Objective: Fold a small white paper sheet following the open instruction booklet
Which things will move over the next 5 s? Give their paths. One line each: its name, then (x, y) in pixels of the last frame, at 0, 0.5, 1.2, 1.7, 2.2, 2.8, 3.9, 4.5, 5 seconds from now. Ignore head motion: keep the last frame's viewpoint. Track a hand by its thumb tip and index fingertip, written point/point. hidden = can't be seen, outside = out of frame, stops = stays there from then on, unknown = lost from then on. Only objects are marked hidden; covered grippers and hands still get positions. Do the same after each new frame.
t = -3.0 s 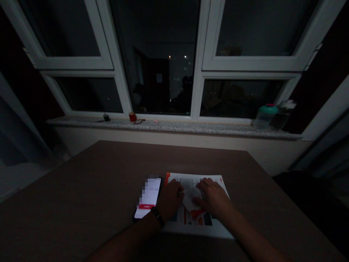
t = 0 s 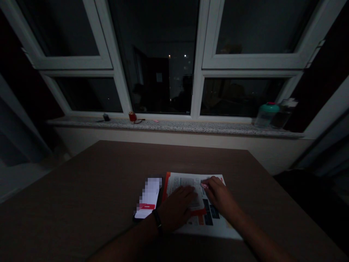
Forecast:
small white printed paper sheet with red edge: (197, 199) (197, 200) (196, 197) (196, 199) (195, 201) (195, 203) (197, 206) stops
left hand: (188, 210)/(200, 196) (192, 212)/(199, 196) (190, 208)/(197, 195) (191, 208)/(194, 193) (193, 213)/(194, 192) (194, 215)/(197, 194) (196, 216)/(199, 200) (195, 216)/(201, 205) (194, 216)/(200, 207)
right hand: (206, 186)/(202, 186) (211, 207)/(202, 210) (210, 191)/(206, 190) (207, 191)/(205, 192) (205, 194)/(203, 193) (199, 198)/(197, 194) (200, 205)/(194, 199) (200, 205)/(193, 199) (201, 196)/(194, 187)

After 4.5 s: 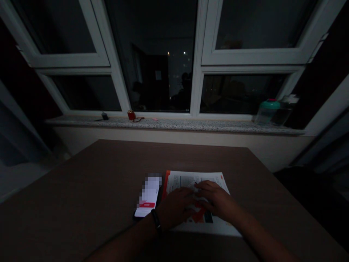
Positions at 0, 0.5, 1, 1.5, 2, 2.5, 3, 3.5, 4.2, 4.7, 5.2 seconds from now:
right hand: (200, 202)/(193, 197) (201, 194)/(194, 185) (201, 194)/(193, 183) (201, 193)/(194, 181) (199, 193)/(193, 182) (198, 194)/(193, 183) (198, 194)/(193, 183) (197, 195)/(193, 183) (200, 192)/(196, 185) (200, 193)/(195, 187) (201, 192)/(198, 192)

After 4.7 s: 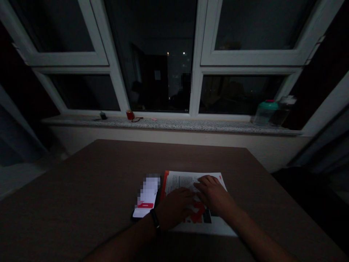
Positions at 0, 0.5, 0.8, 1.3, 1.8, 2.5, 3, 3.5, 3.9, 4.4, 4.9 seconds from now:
left hand: (193, 213)/(199, 206) (193, 213)/(199, 206) (193, 213)/(199, 206) (192, 212)/(199, 206) (192, 212)/(199, 206) (190, 211)/(197, 197) (189, 208)/(198, 200) (189, 207)/(198, 200) (190, 207)/(198, 201) (188, 206)/(200, 200) (192, 210)/(199, 199)
right hand: (198, 193)/(194, 187) (200, 193)/(196, 193) (205, 196)/(197, 194) (205, 198)/(202, 204) (202, 197)/(199, 196) (199, 203)/(194, 192) (198, 202)/(194, 192) (209, 189)/(205, 188) (200, 189)/(202, 191) (199, 203)/(205, 200) (199, 200)/(205, 198)

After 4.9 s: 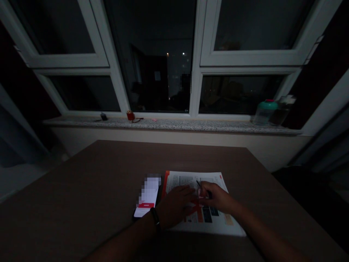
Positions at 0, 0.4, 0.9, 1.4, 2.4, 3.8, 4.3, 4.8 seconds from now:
left hand: (192, 210)/(200, 199) (195, 210)/(200, 199) (195, 211)/(200, 203) (194, 208)/(195, 208) (192, 207)/(193, 208) (191, 207)/(198, 201) (192, 205)/(197, 196) (190, 204)/(199, 195)
right hand: (200, 200)/(205, 198) (199, 190)/(204, 190) (200, 203)/(206, 201) (199, 189)/(205, 189) (205, 183)/(209, 186) (200, 192)/(204, 193) (200, 191)/(204, 192) (202, 187)/(205, 189)

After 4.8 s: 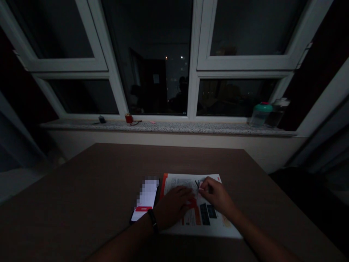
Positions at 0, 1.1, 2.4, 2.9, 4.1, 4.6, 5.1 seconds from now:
small white printed paper sheet with red edge: (195, 194) (188, 191) (193, 192) stops
left hand: (188, 207)/(197, 197) (187, 207)/(194, 195) (191, 211)/(195, 200) (190, 213)/(198, 203) (189, 217)/(197, 197) (188, 214)/(198, 197) (190, 217)/(199, 197)
right hand: (200, 190)/(203, 192) (205, 206)/(192, 208) (199, 193)/(197, 187) (199, 193)/(198, 194) (200, 199)/(189, 190) (201, 200)/(188, 190) (196, 201)/(189, 190)

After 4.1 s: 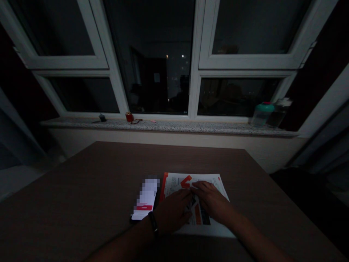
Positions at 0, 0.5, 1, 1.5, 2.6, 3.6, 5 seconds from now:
right hand: (200, 199)/(189, 189) (201, 199)/(189, 189) (196, 200)/(189, 189) (197, 202)/(190, 189) (196, 210)/(191, 188) (197, 202)/(190, 188) (200, 207)/(190, 193)

